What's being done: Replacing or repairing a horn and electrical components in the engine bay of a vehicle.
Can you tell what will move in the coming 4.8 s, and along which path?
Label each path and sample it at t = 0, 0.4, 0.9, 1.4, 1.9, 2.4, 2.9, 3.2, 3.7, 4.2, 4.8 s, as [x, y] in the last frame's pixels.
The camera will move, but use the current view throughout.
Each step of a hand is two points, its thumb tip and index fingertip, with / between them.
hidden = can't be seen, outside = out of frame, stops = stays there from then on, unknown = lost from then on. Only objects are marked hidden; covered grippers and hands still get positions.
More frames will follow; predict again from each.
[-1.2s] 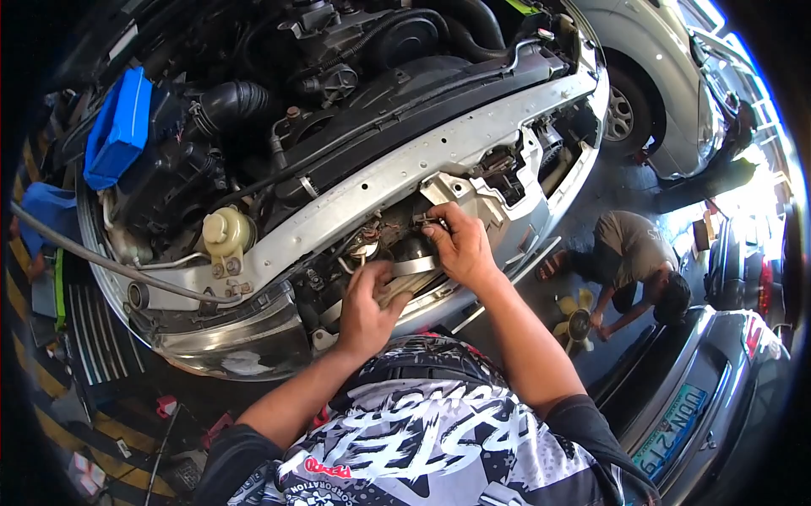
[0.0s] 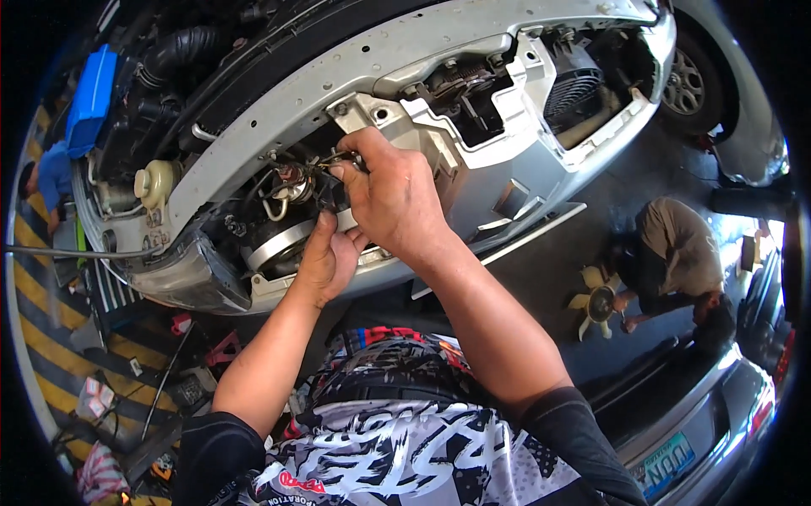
black horn with chrome rim and bracket: [348, 209] [350, 216] [369, 230] stops
small metal wrench: [340, 159] [349, 180] [338, 217] [309, 253] [312, 251] [307, 248] [315, 240] [314, 238] [298, 245] [302, 246] [306, 300]
small metal bolt: hidden hidden hidden hidden hidden hidden [316, 257] [313, 263] [302, 270] [311, 277] [313, 299]
left hand: [323, 211]/[347, 184] [342, 221]/[349, 189] [343, 260]/[346, 232] [314, 291]/[308, 255] [293, 276]/[295, 248] [299, 260]/[305, 235] [304, 264]/[306, 233] [301, 263]/[301, 232] [284, 264]/[281, 241] [302, 278]/[304, 267] [304, 302]/[301, 292]
right hand: [344, 169]/[349, 150] [354, 189]/[361, 170] [351, 223]/[355, 208] [308, 256]/[313, 242] [305, 260]/[313, 242] [315, 263]/[319, 239] [323, 266]/[335, 247] [322, 269]/[332, 257] [308, 277]/[310, 263] [319, 289]/[320, 272] [327, 309]/[326, 291]

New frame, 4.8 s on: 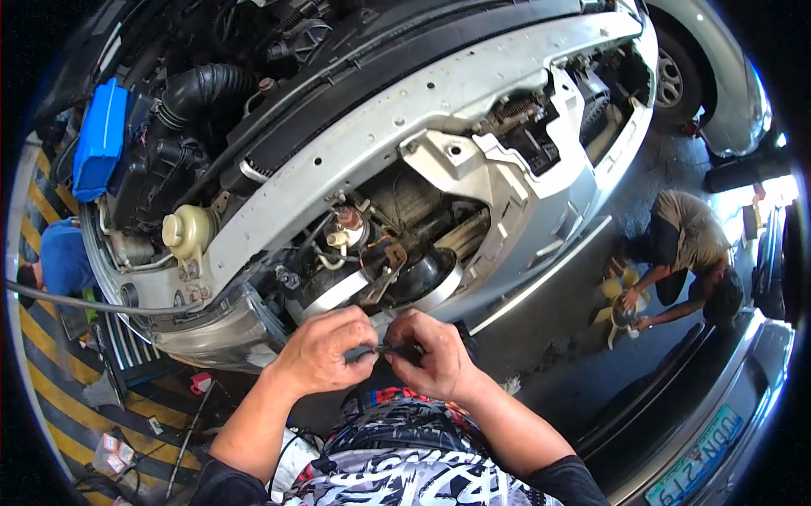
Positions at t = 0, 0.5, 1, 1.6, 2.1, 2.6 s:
small metal wrench: [374, 349] [513, 300] [366, 388] [170, 430] [144, 394] [98, 351]
small metal bolt: [381, 348] [375, 359] hidden hidden [217, 465] hidden
left hand: [370, 352]/[369, 341] [374, 366]/[383, 342] [324, 406]/[294, 367] [249, 492]/[229, 484] [216, 459]/[210, 454] [181, 427]/[182, 426]
right hand: [396, 356]/[395, 337] [514, 295]/[502, 302] [372, 399]/[360, 402] [172, 435]/[173, 429] [146, 400]/[148, 398] [102, 359]/[104, 357]

